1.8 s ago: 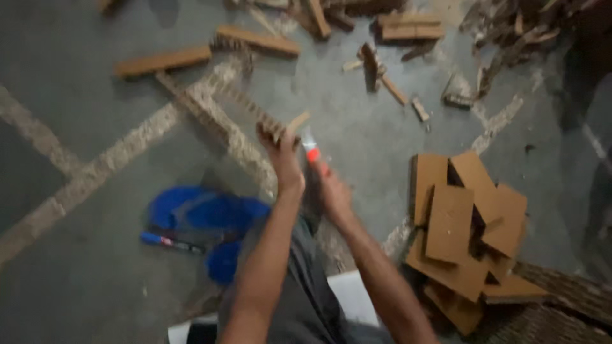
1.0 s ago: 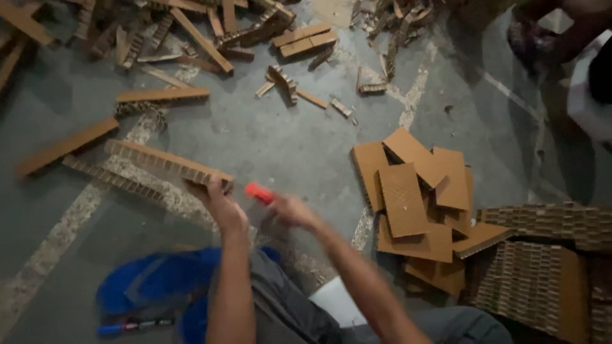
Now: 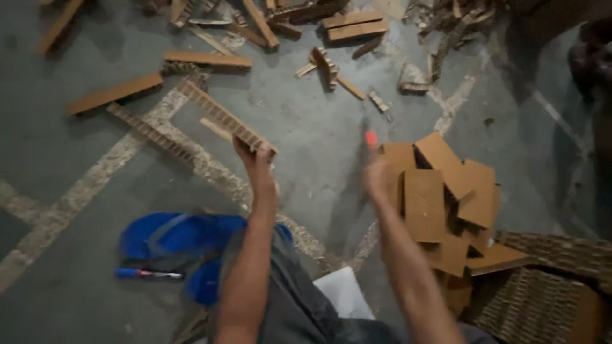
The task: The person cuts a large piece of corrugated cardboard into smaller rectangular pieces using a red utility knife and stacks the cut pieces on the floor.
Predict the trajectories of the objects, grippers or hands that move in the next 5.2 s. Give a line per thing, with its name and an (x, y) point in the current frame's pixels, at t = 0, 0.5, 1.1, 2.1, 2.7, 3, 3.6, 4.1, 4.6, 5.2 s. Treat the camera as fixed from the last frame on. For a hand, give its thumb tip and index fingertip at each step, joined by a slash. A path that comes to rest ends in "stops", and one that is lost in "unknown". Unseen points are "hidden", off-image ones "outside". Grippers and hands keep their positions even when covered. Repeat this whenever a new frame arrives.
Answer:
red utility knife: (372, 143) (374, 158) (352, 237) (353, 273) (348, 221) (345, 241) (352, 230) (348, 206) (343, 199) (345, 198)
rectangular cardboard piece: (228, 118) (228, 118) (309, 116) (327, 191) (330, 199) stops
left hand: (265, 147)/(236, 132) (262, 147)/(234, 131) (316, 170)/(292, 130) (315, 215)/(322, 179) (322, 219)/(328, 179) (324, 218)/(327, 178) stops
right hand: (366, 156)/(364, 156) (369, 166)/(362, 168) (354, 244)/(353, 225) (360, 264)/(347, 272) (343, 230)/(355, 214) (350, 234)/(343, 235) (348, 244)/(354, 227) (344, 228)/(356, 201) (342, 224)/(347, 196) (343, 222)/(349, 196)

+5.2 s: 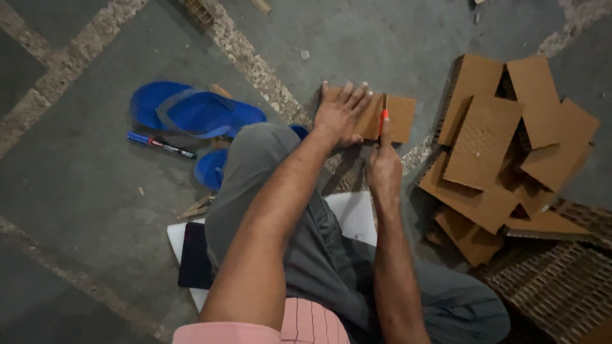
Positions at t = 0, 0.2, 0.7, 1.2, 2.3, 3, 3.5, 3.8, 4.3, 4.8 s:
red utility knife: (384, 118) (384, 117) (381, 117) (379, 117) (378, 115) (367, 147) (376, 181) (382, 138) (370, 119) (362, 210)
right hand: (376, 145)/(391, 117) (376, 145)/(390, 116) (375, 146)/(390, 116) (374, 145)/(390, 116) (378, 133)/(387, 104) (373, 171)/(381, 139) (372, 191)/(382, 161) (373, 155)/(388, 122) (372, 131)/(379, 101) (360, 205)/(372, 183)

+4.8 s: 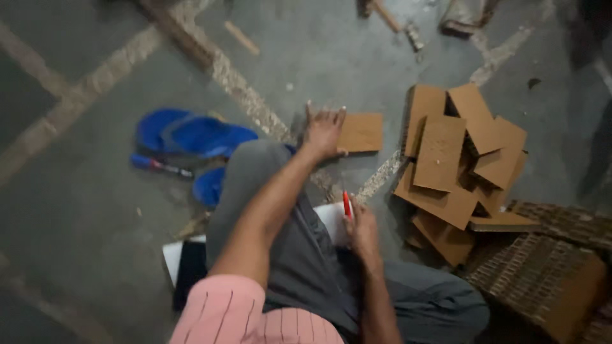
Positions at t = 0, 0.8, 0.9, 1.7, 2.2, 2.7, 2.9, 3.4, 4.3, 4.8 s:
red utility knife: (347, 204) (367, 208) (367, 208) (367, 208) (367, 208) (367, 208) (367, 208) (367, 208) (354, 197) (380, 204)
rectangular cardboard piece: (346, 132) (376, 182) (376, 184) (372, 188) (376, 158) (537, 147) outside outside outside outside
rectangular cardboard piece: (440, 153) (440, 153) (440, 153) (440, 153) (440, 153) (440, 153) (440, 153) (440, 153) (348, 146) (343, 126)
left hand: (345, 154)/(341, 110) (352, 210)/(356, 196) (351, 210)/(358, 196) (351, 199)/(357, 182) (347, 180)/(357, 158) (345, 163)/(344, 139) (361, 178)/(368, 161) outside (326, 145)/(343, 129) (330, 123)/(330, 94)
right hand: (347, 215)/(356, 193) (376, 176)/(374, 169) (372, 176)/(370, 171) (385, 179)/(381, 180) (397, 174)/(384, 165) (511, 158)/(512, 156) (510, 167)/(529, 170) (428, 162)/(455, 157) (345, 203)/(352, 198) (363, 209)/(369, 193)

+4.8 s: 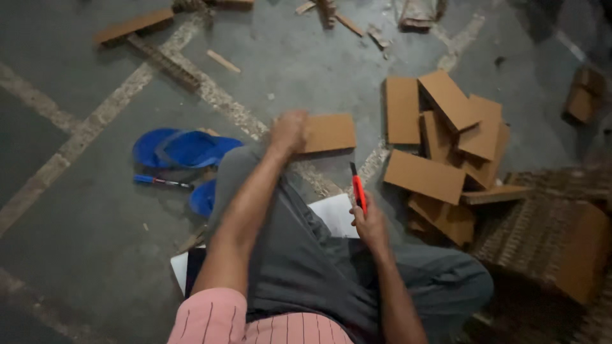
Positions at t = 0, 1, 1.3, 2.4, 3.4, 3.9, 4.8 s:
red utility knife: (359, 193) (332, 127) (332, 126) (333, 126) (334, 151) (328, 199) (338, 198)
rectangular cardboard piece: (320, 134) (327, 132) (328, 131) (328, 132) (330, 130) (326, 135) (359, 172)
left hand: (310, 134)/(305, 109) (320, 153)/(321, 118) (322, 152)/(323, 117) (322, 152)/(322, 118) (322, 150)/(322, 116) (320, 152)/(315, 114) (340, 189)/(348, 175)
right hand: (356, 206)/(358, 190) (334, 153)/(341, 128) (334, 151)/(341, 125) (333, 148)/(341, 123) (336, 169)/(337, 144) (341, 201)/(349, 184) (368, 177)/(359, 171)

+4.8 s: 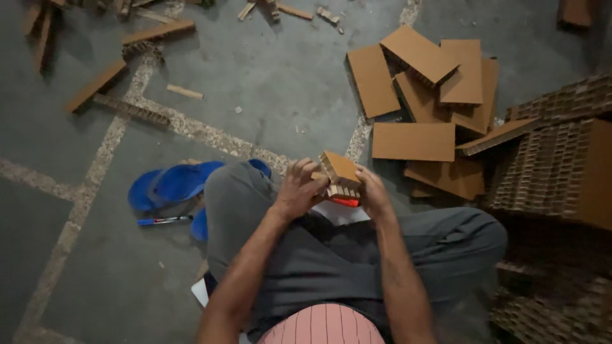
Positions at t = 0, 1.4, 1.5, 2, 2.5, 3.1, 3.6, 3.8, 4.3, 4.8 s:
red utility knife: (345, 202) (345, 202) (345, 202) (345, 202) (345, 202) (345, 202) (339, 184) (334, 172) (313, 146) (313, 142)
rectangular cardboard piece: (339, 176) (328, 171) (329, 175) outside outside stops
rectangular cardboard piece: (413, 141) (413, 141) (413, 141) (413, 141) (404, 146) (291, 155) (301, 146) stops
left hand: (325, 198)/(328, 183) (321, 191)/(321, 172) (323, 186)/(320, 163) (322, 176)/(311, 145) (319, 174)/(309, 146) (243, 160)/(224, 137) (292, 158)/(293, 130) (297, 166)/(295, 132) (304, 160)/(296, 129) (305, 160)/(298, 128)
right hand: (358, 172)/(348, 167) (358, 166)/(352, 162) (363, 163)/(361, 153) (438, 130)/(469, 107) (433, 144)/(457, 124) (356, 172)/(367, 144) (342, 201)/(343, 181) (333, 185)/(336, 164) (316, 164)/(314, 136) (318, 162)/(316, 133)

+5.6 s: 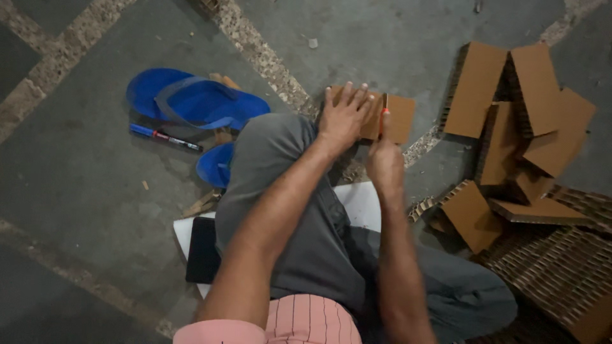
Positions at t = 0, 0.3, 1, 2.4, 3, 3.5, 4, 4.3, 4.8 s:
red utility knife: (385, 118) (380, 117) (363, 187) (376, 211) stops
rectangular cardboard piece: (371, 115) (371, 113) (367, 111) (399, 178) (394, 184) (391, 184) (380, 131) (374, 135) (377, 143)
torn honeycomb cardboard scrap: (421, 207) (421, 207) (421, 207) (421, 207) (421, 207) (421, 207) (421, 207) (393, 202) hidden
left hand: (358, 125)/(371, 95) (358, 117)/(369, 94) (355, 126)/(366, 88) (381, 213)/(394, 199) (387, 202)/(399, 183) (384, 206)/(395, 188) (381, 146)/(379, 121) (375, 144)/(368, 118) (374, 152)/(375, 129)
right hand: (377, 135)/(391, 106) (377, 130)/(388, 106) (361, 205)/(371, 177) (412, 182)/(403, 172) (391, 188)/(403, 181) (419, 172)/(407, 181) (413, 185)/(430, 180) (379, 201)/(393, 183) (452, 96)/(482, 79)

